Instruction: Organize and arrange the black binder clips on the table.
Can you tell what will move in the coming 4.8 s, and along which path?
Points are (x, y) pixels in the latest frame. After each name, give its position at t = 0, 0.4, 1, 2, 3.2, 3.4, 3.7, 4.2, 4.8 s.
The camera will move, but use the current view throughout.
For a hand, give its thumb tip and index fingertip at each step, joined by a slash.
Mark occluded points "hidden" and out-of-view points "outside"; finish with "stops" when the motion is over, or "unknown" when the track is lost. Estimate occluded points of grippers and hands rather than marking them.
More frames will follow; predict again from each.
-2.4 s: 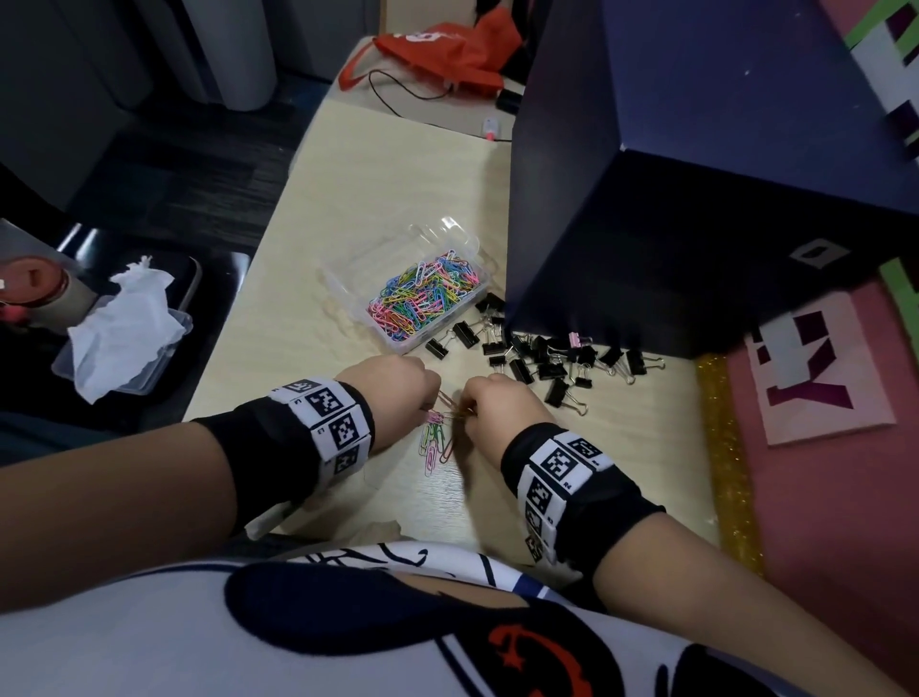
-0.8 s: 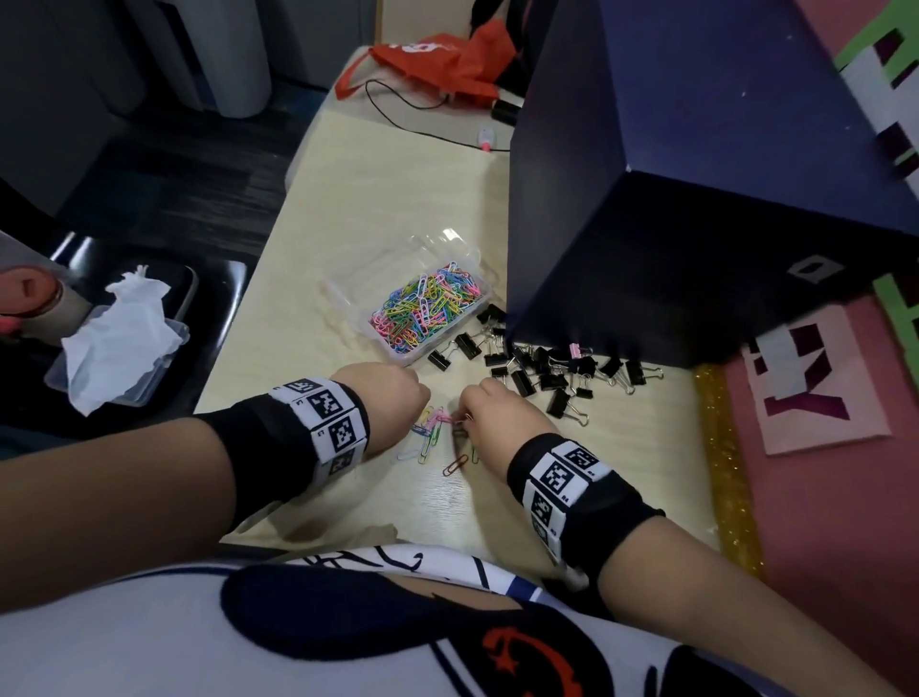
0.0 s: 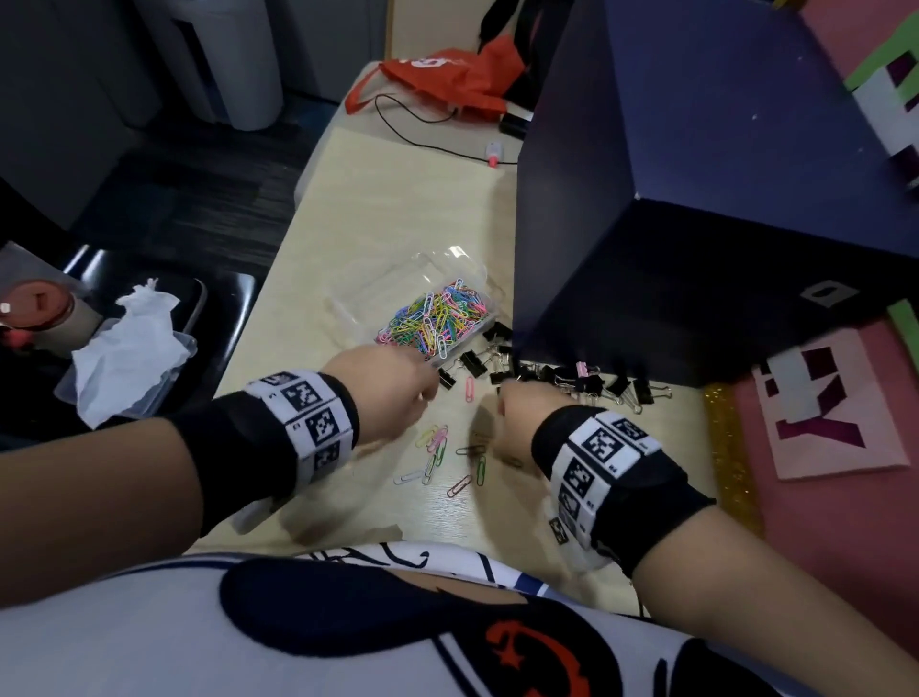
bunch of colored paper clips: (439, 454) (439, 454) (446, 463) (432, 445) (424, 440) (430, 437) stops
left hand: (428, 399)/(431, 394) (423, 456)/(427, 421) (438, 485)/(440, 426) (425, 344)/(435, 335) (397, 419)/(398, 419) (384, 424)/(391, 421) (420, 386)/(413, 386) (414, 373)/(413, 373) (390, 414)/(389, 415)
right hand: (497, 437)/(501, 412) (475, 439)/(466, 414) (456, 499)/(474, 428) (464, 343)/(461, 334) (463, 439)/(445, 427) (472, 434)/(455, 424) (469, 383)/(455, 385) (459, 424)/(453, 396) (457, 431)/(454, 418)

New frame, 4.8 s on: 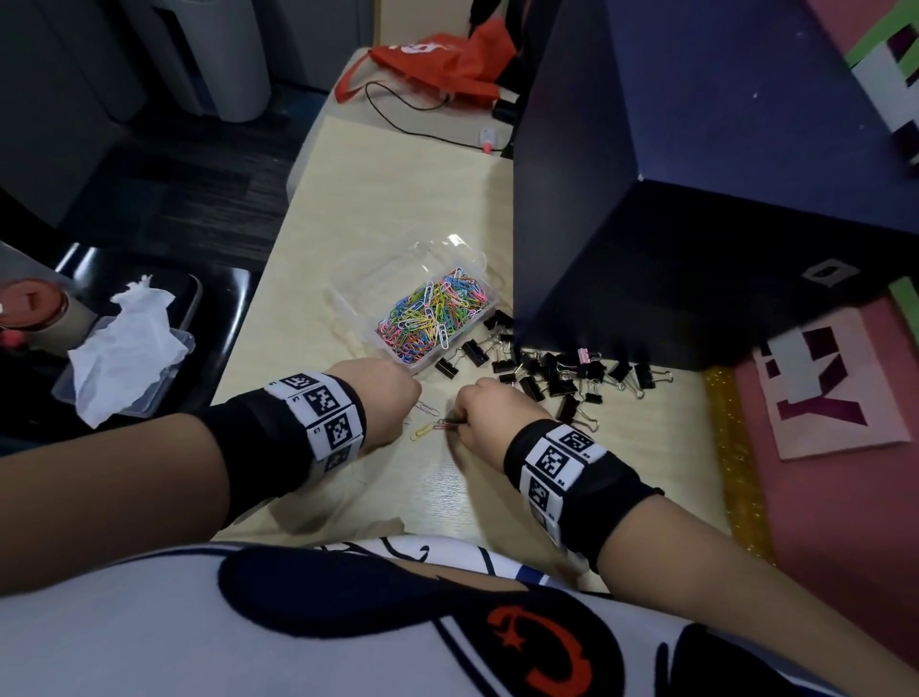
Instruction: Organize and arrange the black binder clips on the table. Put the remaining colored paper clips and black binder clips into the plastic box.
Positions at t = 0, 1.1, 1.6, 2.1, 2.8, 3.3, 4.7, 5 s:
clear plastic box: (416, 302) (416, 302) (416, 302) (416, 302) (421, 309) (417, 355) (436, 352) (429, 350)
left hand: (394, 405)/(393, 406) (425, 424)/(416, 400) (412, 408)/(409, 406) (433, 366)/(423, 364) (395, 327)/(396, 301) (409, 375)/(424, 360) (448, 347)/(439, 317) (422, 366)/(421, 322)
right hand: (462, 420)/(457, 407) (486, 436)/(498, 429) (476, 439)/(484, 434) (469, 412)/(477, 403) (441, 403)/(427, 383) (511, 412)/(493, 401) (545, 416)/(543, 407) (491, 353)/(489, 352)

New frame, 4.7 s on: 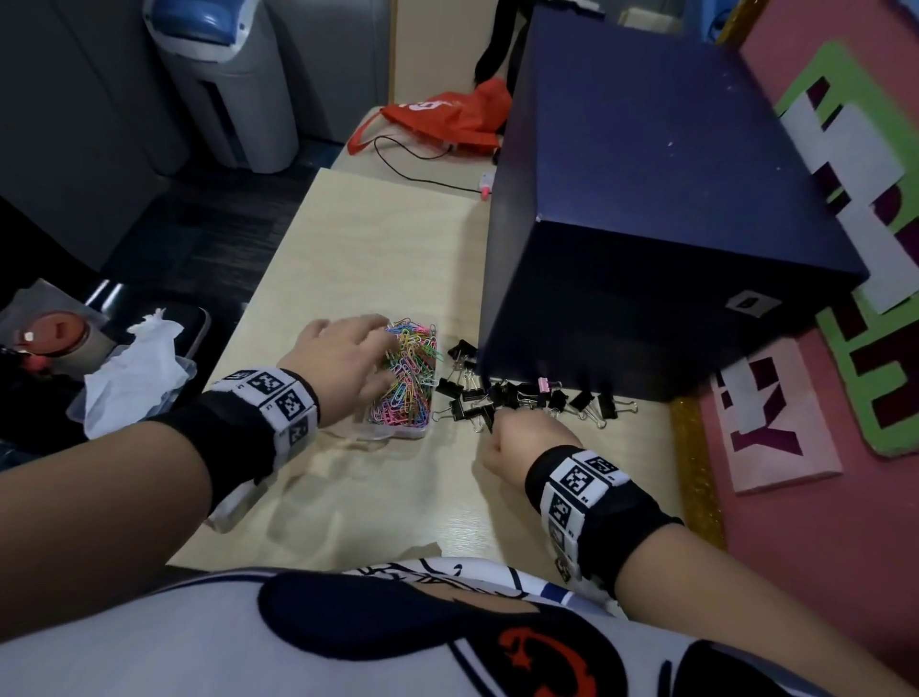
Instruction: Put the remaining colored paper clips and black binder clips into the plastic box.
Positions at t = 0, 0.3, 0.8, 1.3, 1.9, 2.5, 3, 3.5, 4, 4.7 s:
clear plastic box: (385, 377) (383, 376) (388, 380) (395, 378) (394, 378) (396, 378) (400, 378) (396, 378) (392, 381) (367, 388)
left hand: (398, 373)/(396, 346) (377, 391)/(382, 350) (375, 404)/(383, 379) (369, 372)/(393, 338) (349, 374)/(359, 377) (368, 377)/(365, 367) (405, 377)/(407, 348) (387, 376)/(383, 337) (326, 356)/(338, 342) (290, 406)/(287, 389)
right hand: (497, 442)/(500, 434) (439, 379)/(438, 378) (407, 400)/(438, 346) (405, 408)/(422, 357) (407, 402)/(417, 370) (417, 426)/(425, 390) (454, 401)/(444, 375) (456, 421)/(423, 372) (485, 394)/(480, 370) (448, 387)/(440, 357)

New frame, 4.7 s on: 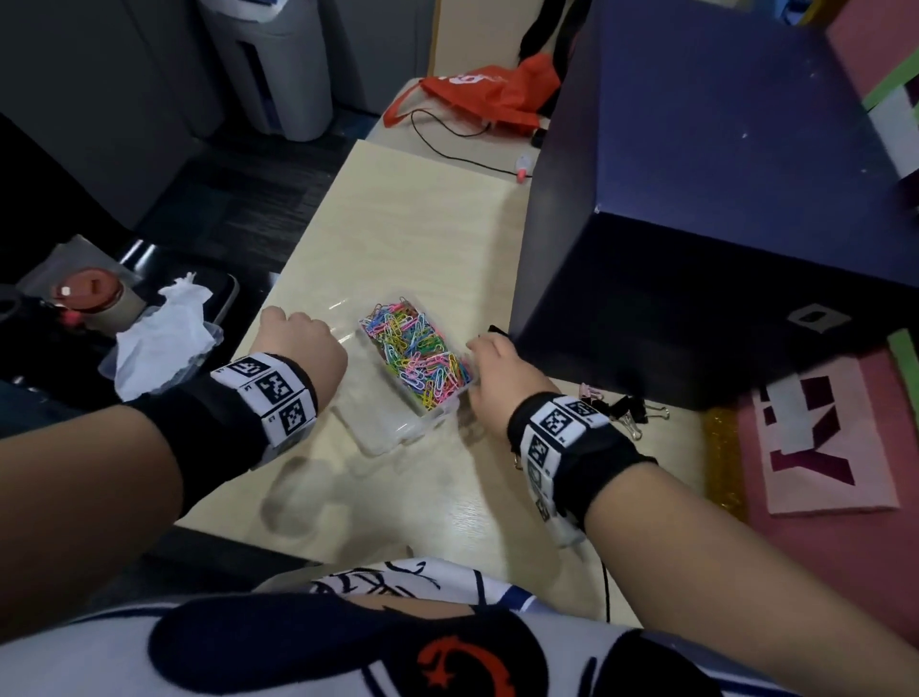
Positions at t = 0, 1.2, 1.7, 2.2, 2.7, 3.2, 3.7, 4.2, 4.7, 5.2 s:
clear plastic box: (392, 371) (417, 321) stops
black binder clip: hidden hidden hidden (442, 365) (424, 361) (406, 358) stops
black binder clip: hidden hidden (520, 413) (505, 379) (460, 349) stops
left hand: (316, 384)/(314, 366) (487, 466)/(533, 437) (459, 442)/(477, 419) (449, 380)/(444, 342) (421, 368)/(432, 356) (406, 428)/(435, 411) (417, 430)/(441, 418) (390, 432)/(411, 427) (396, 334)/(415, 319) (403, 426)/(439, 400)
right hand: (476, 378)/(469, 346) (544, 426)/(559, 389) (515, 423)/(528, 395) (499, 389)/(513, 361) (492, 393)/(516, 367) (486, 468)/(512, 416) (501, 444)/(506, 404) (496, 435)/(487, 429) (476, 373)/(483, 345) (482, 444)/(487, 403)

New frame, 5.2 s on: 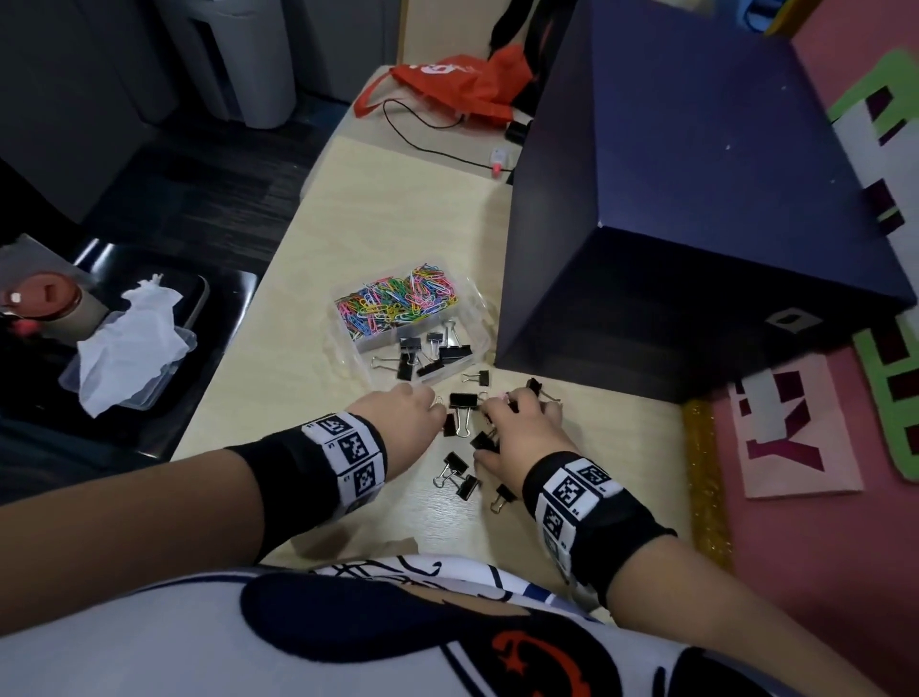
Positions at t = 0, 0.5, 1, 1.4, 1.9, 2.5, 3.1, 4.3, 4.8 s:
black binder clip: (462, 401) (462, 401) (462, 401) (462, 401) (432, 399) (430, 415) hidden hidden hidden
left hand: (400, 432)/(434, 403) (403, 424)/(421, 415) (406, 353)/(404, 334) (401, 444)/(446, 421) (414, 433)/(426, 416) (418, 408)/(421, 390) (379, 442)/(406, 422) (393, 429)/(412, 417) (409, 373)/(403, 352)
right hand: (478, 446)/(482, 405) (500, 430)/(493, 409) (473, 353)/(470, 324) (481, 453)/(495, 411) (479, 431)/(496, 404) (474, 391)/(490, 354) (487, 440)/(473, 418) (495, 469)/(485, 446) (466, 395)/(463, 381)

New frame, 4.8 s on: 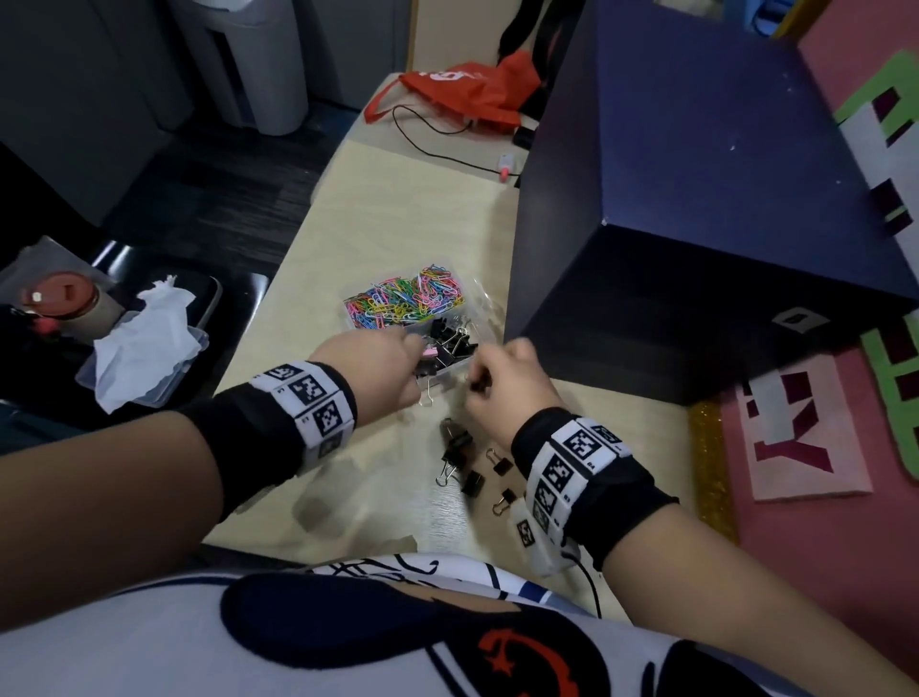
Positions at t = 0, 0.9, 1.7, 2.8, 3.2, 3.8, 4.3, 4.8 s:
black binder clip: (472, 484) (472, 484) (472, 484) (437, 444) (430, 447) (430, 447) (434, 469) (442, 470)
small black binder clip: (507, 497) (507, 497) (507, 497) (467, 450) (455, 435) hidden hidden hidden
black binder clip: (454, 460) (454, 460) (454, 460) (416, 453) (426, 411) hidden hidden hidden
left hand: (416, 371)/(410, 350) (442, 456)/(471, 436) (408, 360)/(415, 334) (403, 437)/(411, 424) (421, 409)/(422, 388) (419, 426)/(433, 415) (418, 451)/(431, 438) (426, 456)/(435, 437)
right hand: (472, 393)/(470, 379) (505, 473)/(500, 440) (474, 417)/(480, 403) (437, 479)/(441, 426) (472, 449)/(464, 425) (471, 447)/(446, 427) (501, 442)/(500, 432) (506, 431)/(498, 424)

